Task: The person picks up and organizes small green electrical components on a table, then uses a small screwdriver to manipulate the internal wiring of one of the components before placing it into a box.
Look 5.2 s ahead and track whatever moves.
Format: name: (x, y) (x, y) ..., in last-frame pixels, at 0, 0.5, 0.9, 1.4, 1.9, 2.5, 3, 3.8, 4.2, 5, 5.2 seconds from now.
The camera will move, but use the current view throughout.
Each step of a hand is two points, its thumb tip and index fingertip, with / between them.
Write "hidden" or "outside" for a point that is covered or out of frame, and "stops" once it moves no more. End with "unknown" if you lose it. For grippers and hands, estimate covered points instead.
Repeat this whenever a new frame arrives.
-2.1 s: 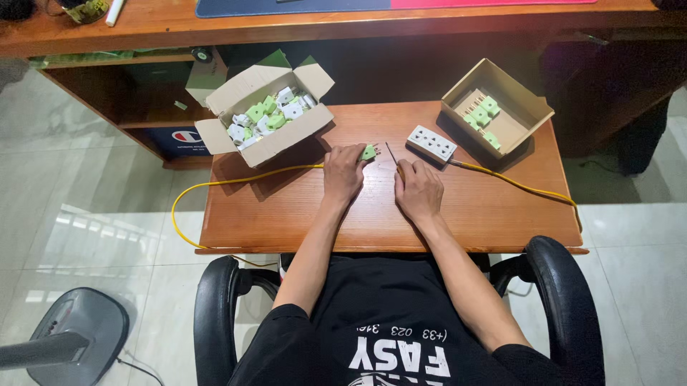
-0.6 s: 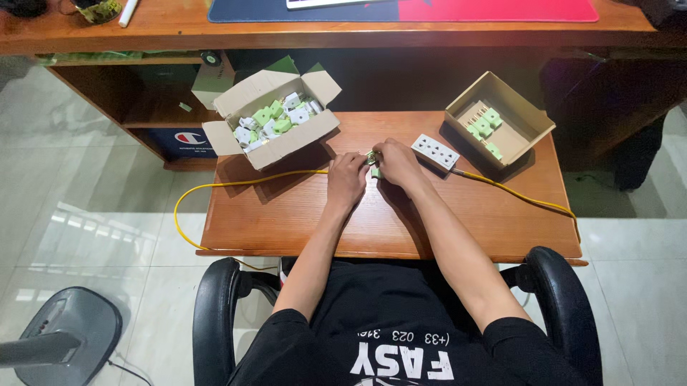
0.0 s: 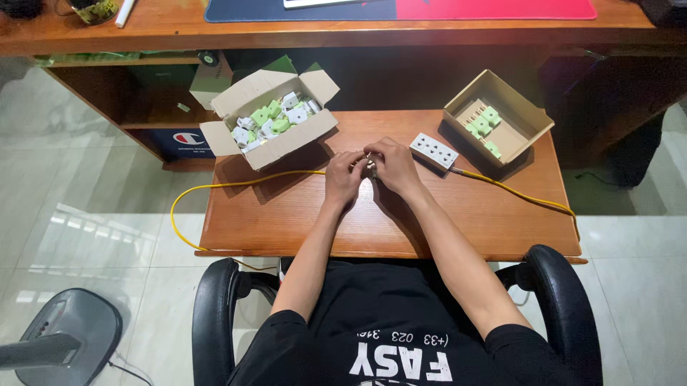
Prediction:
screwdriver with red and yellow handle: hidden (398, 174) (405, 183) (412, 176) (387, 177) (388, 178) (389, 179) stops
right hand: (369, 155)/(363, 150) (396, 177)/(400, 167) (406, 176)/(408, 176) (416, 175)/(413, 176) (385, 181)/(383, 174) (390, 182)/(387, 178) (392, 181)/(387, 176) (392, 182)/(387, 176) (400, 180)/(393, 177) (400, 180)/(396, 177) (396, 180)/(398, 173)

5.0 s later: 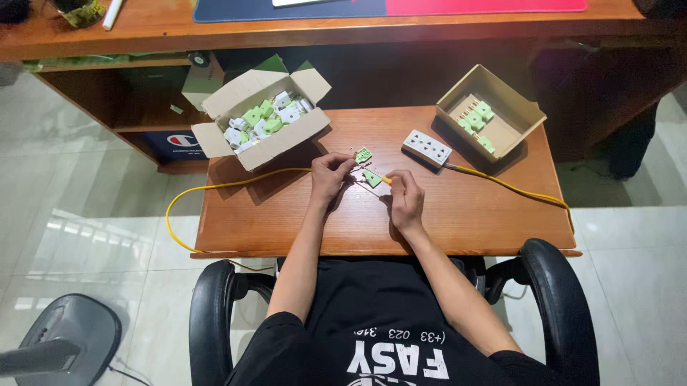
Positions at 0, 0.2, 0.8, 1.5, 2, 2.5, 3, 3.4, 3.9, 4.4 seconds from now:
left hand: (356, 159)/(354, 155) (358, 160)/(355, 155) (360, 161)/(357, 157) (361, 161)/(359, 154) (364, 167)/(361, 142) (361, 160)/(362, 157) (357, 158)/(359, 153) stops

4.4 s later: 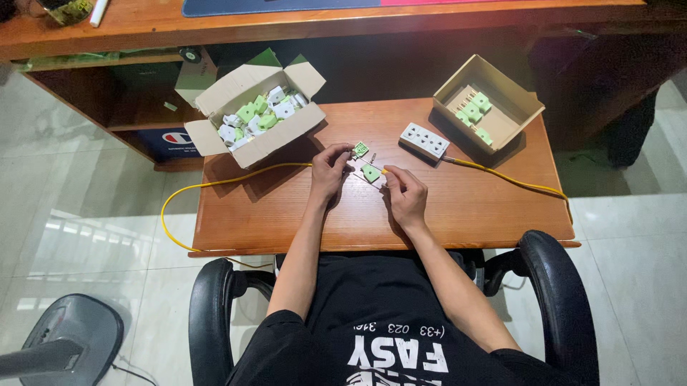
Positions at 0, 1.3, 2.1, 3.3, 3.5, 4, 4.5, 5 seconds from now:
left hand: (349, 153)/(354, 145) (354, 155)/(354, 149) (356, 161)/(356, 157) (357, 161)/(357, 156) (357, 160)/(356, 156) (357, 160)/(356, 156) (357, 161)/(357, 155) (364, 153)/(365, 143)
right hand: (388, 171)/(384, 167) (391, 171)/(385, 169) (397, 172)/(387, 173) (397, 174)/(388, 167) (390, 177)/(390, 160) stops

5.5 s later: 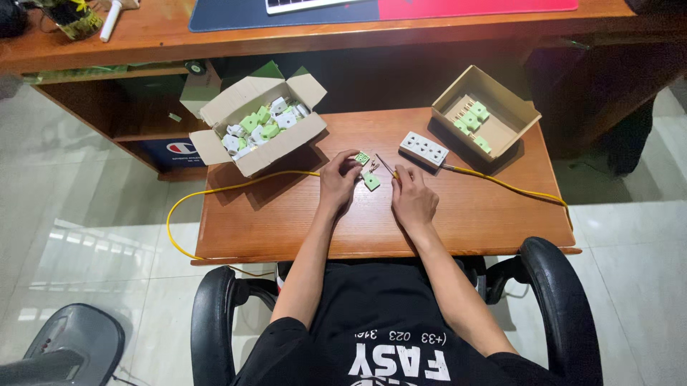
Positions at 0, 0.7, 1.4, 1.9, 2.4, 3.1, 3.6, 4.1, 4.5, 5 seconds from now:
left hand: (361, 169)/(359, 150) (374, 191)/(373, 175) (375, 189)/(372, 183) stops
right hand: (392, 181)/(395, 166) (370, 190)/(369, 186) (375, 185)/(378, 186) (376, 187)/(379, 187) (376, 189)/(381, 189) (374, 189)/(376, 185) (376, 188)/(378, 188) (376, 187)/(379, 188) (374, 191)/(377, 189) (381, 194)/(379, 193)

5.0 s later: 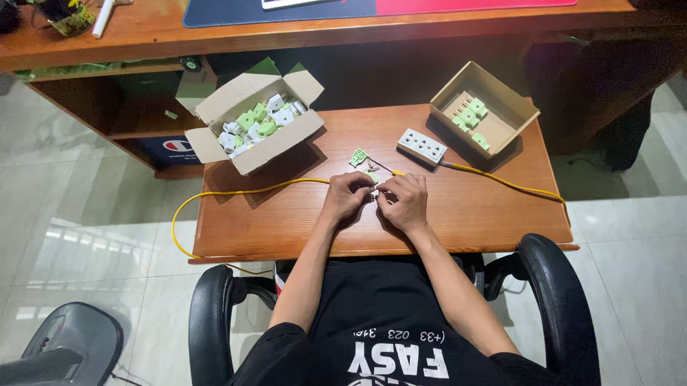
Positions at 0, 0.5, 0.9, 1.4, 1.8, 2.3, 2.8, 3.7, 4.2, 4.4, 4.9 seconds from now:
right hand: (380, 192)/(378, 191) (380, 190)/(375, 187) (377, 192)/(377, 182) (379, 193)/(379, 181) (379, 190)/(377, 176) (377, 185)/(378, 182) (382, 181)/(382, 178) (378, 187)/(376, 184) stops

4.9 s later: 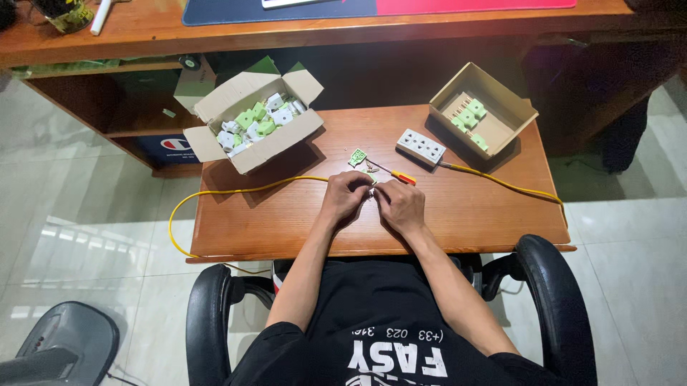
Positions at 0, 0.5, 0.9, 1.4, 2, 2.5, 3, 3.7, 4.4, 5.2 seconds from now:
right hand: (375, 191)/(374, 188) (377, 187)/(376, 184) (377, 187)/(380, 186) (371, 191)/(376, 177) (376, 183)/(381, 188) (385, 183)/(384, 177) (375, 186)/(374, 183) (379, 190)/(380, 187) stops

